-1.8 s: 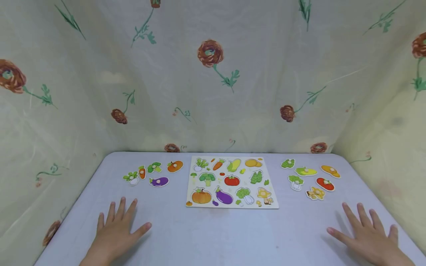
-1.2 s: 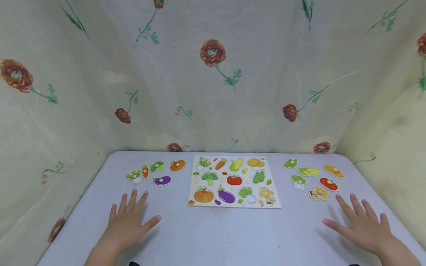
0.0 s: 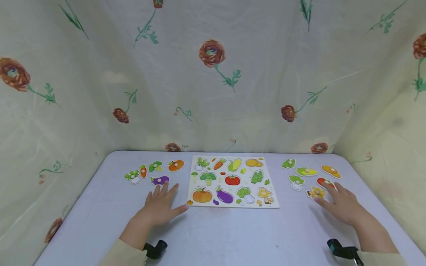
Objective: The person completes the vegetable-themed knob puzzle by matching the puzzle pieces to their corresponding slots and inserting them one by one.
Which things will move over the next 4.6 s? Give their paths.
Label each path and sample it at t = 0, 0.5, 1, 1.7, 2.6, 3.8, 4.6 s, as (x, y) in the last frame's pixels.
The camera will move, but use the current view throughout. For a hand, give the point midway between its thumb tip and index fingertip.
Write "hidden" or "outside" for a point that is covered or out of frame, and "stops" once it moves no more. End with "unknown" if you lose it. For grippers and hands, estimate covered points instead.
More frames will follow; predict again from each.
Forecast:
yellow mushroom puzzle piece: (316, 193) (316, 193) (315, 193) (315, 193) (313, 193) (273, 189) (265, 196)
right hand: (319, 186) (316, 185) (317, 185) (315, 187) (312, 186) (274, 183) (266, 191)

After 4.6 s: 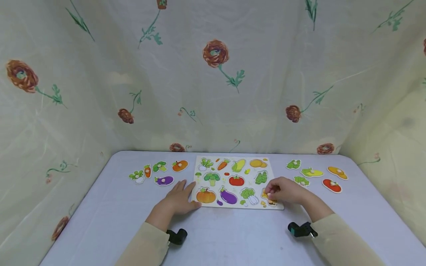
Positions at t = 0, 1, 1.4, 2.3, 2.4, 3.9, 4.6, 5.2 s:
green and white cabbage puzzle piece: (302, 181) (302, 181) (302, 182) (301, 183) (301, 183) (286, 179) (262, 187) (251, 194)
right hand: (271, 192) (273, 186) (287, 176) (302, 177) (302, 178) (287, 176) (266, 183) (256, 188)

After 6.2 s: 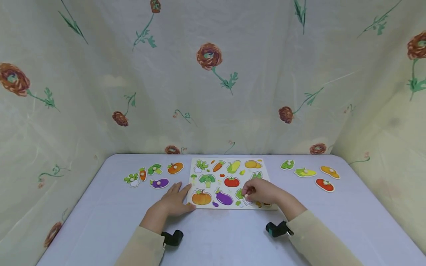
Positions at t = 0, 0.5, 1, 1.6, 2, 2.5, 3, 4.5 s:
red tomato puzzle piece: (325, 185) (325, 185) (325, 185) (325, 185) (325, 185) (323, 184) (323, 184) (291, 174)
right hand: (250, 193) (259, 183) (288, 174) (317, 171) (323, 174) (323, 178) (324, 180) (292, 169)

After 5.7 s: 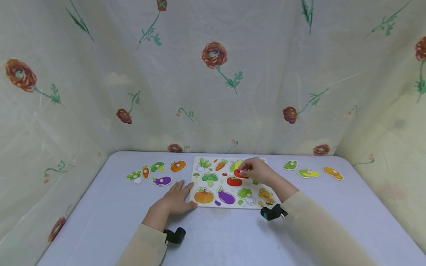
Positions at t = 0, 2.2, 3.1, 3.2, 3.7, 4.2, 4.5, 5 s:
red tomato puzzle piece: (242, 174) (234, 181) stops
right hand: (245, 170) (266, 162) (300, 162) (302, 163) (308, 167) stops

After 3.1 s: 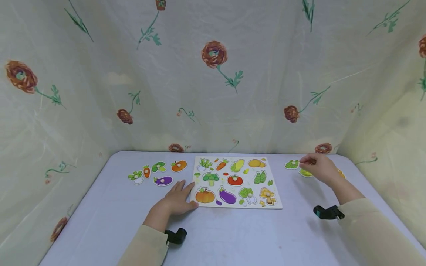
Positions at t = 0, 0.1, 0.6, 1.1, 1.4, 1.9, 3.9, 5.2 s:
yellow corn puzzle piece: (306, 173) (306, 173) (306, 173) (307, 173) (306, 173) (307, 173) (242, 160) (236, 166)
right hand: (301, 162) (303, 162) (310, 166) (310, 169) (310, 169) (310, 169) (251, 156) (243, 163)

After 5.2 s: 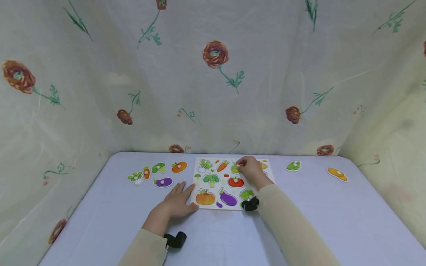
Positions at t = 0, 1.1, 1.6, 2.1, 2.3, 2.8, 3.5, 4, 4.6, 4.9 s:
green pepper puzzle piece: (294, 166) (294, 166) (294, 166) (294, 166) (294, 166) (292, 167) (292, 168) (287, 169) (269, 173) (260, 179)
right hand: (244, 164) (253, 163) (273, 162) (288, 159) (292, 159) (295, 161) (296, 164) (291, 164) (272, 167) (265, 173)

